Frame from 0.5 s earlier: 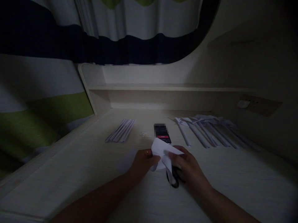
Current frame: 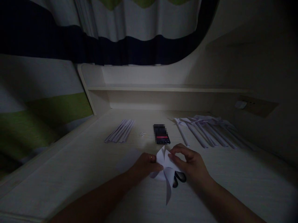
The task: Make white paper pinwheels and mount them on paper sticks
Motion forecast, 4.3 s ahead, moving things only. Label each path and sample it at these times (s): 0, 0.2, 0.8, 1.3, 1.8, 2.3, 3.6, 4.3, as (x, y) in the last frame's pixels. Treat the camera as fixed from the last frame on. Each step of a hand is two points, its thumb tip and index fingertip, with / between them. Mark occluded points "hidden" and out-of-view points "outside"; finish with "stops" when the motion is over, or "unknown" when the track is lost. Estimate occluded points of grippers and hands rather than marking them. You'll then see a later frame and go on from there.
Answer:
white paper pinwheel: (165, 168) (163, 168) (163, 168) (163, 168) (162, 163) (163, 166) (149, 145) (150, 145)
black-handled scissors: (176, 176) (176, 176) (176, 176) (176, 176) (176, 176) (176, 176) (173, 169) (179, 150)
left hand: (163, 169)/(162, 171) (163, 168)/(163, 169) (162, 169)/(161, 169) (162, 168)/(162, 169) (161, 164)/(161, 163) (161, 168)/(160, 169) (148, 146)/(148, 147) (149, 146)/(150, 147)
right hand: (170, 156)/(170, 158) (172, 163)/(166, 164) (169, 168)/(164, 169) (168, 168)/(164, 169) (175, 163)/(165, 158) (165, 165)/(164, 164) (179, 173)/(172, 166) (174, 152)/(178, 145)

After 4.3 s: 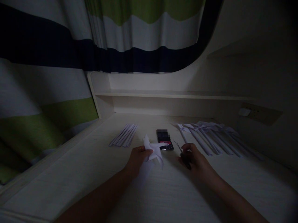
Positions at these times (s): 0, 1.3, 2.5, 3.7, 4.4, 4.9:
white paper pinwheel: (154, 150) (161, 160) (162, 159) (161, 157) (163, 164) (162, 157)
black-handled scissors: (183, 155) (180, 168) (182, 180) (181, 173) (187, 183) (181, 174)
left hand: (153, 151)/(154, 152) (159, 159)/(159, 163) (159, 161)/(156, 169) (157, 161)/(158, 167) (158, 165)/(157, 174) (156, 161)/(158, 165)
right hand: (178, 158)/(182, 151) (172, 167)/(174, 171) (171, 172)/(172, 179) (170, 164)/(170, 175) (173, 176)/(172, 181) (169, 163)/(171, 175)

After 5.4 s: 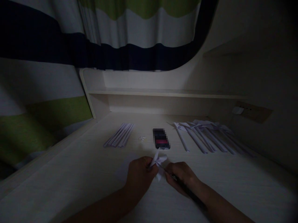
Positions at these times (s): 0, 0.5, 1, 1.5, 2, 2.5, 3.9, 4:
white paper pinwheel: (158, 163) (159, 165) (159, 160) (158, 164) (160, 161) (160, 161) (162, 171) (160, 171)
black-handled scissors: (180, 183) (182, 179) (181, 177) (180, 185) (181, 170) (181, 171) (184, 191) (182, 191)
left hand: (155, 165)/(154, 173) (156, 165)/(155, 173) (154, 164)/(154, 172) (155, 167)/(154, 175) (155, 167)/(155, 174) (155, 166)/(154, 174) (156, 172)/(154, 178) (155, 170)/(153, 176)
right hand: (166, 173)/(169, 180) (164, 171)/(170, 178) (163, 166)/(169, 177) (164, 174)/(167, 180) (163, 163)/(169, 175) (162, 163)/(168, 175) (168, 179)/(167, 184) (167, 179)/(167, 184)

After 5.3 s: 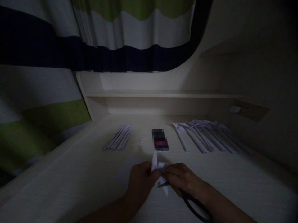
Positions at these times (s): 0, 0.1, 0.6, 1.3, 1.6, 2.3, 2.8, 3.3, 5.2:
white paper pinwheel: (159, 171) (158, 167) (160, 162) (159, 162) (160, 161) (159, 164) (160, 163) (159, 163) (122, 137)
black-handled scissors: (182, 192) (181, 188) (180, 174) (176, 191) (184, 176) (179, 192) (185, 174) (180, 185) (167, 183)
left hand: (155, 172)/(153, 178) (155, 170)/(152, 177) (156, 168)/(158, 171) (158, 163)/(158, 169) (157, 165)/(158, 169) (159, 166)/(160, 173) (158, 165)/(158, 172) (158, 166)/(159, 173) (121, 140)/(123, 143)
right hand: (165, 180)/(167, 185) (163, 176)/(167, 183) (164, 163)/(165, 178) (165, 175)/(162, 180) (162, 165)/(167, 177) (165, 178)/(163, 183) (162, 165)/(168, 177) (162, 170)/(165, 179) (140, 142)/(140, 142)

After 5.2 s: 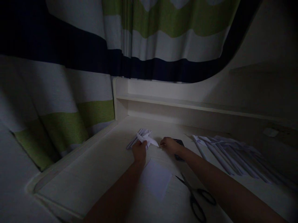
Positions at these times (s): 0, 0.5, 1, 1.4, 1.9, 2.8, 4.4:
white paper pinwheel: (146, 139) (155, 145) (166, 152) (176, 159) (181, 164) (183, 163) (183, 163)
small metal pin: hidden hidden (170, 143) (187, 163) hidden hidden hidden
right hand: (161, 147)/(161, 147) (155, 147)/(155, 145) (171, 144)/(169, 143) (192, 166)/(186, 164) (190, 170)/(187, 171) (189, 172)/(183, 170) (188, 170)/(186, 174)

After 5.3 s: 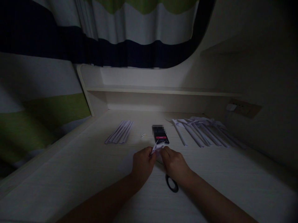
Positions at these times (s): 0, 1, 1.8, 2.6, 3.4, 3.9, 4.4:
left hand: (155, 152)/(154, 159) (156, 151)/(157, 152) (163, 155)/(164, 151) (162, 155)/(161, 145) (160, 152)/(158, 145) (160, 151)/(158, 146) (159, 152)/(159, 148)
right hand: (163, 155)/(159, 155) (161, 153)/(160, 152) (167, 152)/(163, 151) (168, 151)/(164, 151) (166, 154)/(166, 143) (166, 154)/(167, 140) (170, 149)/(167, 144)

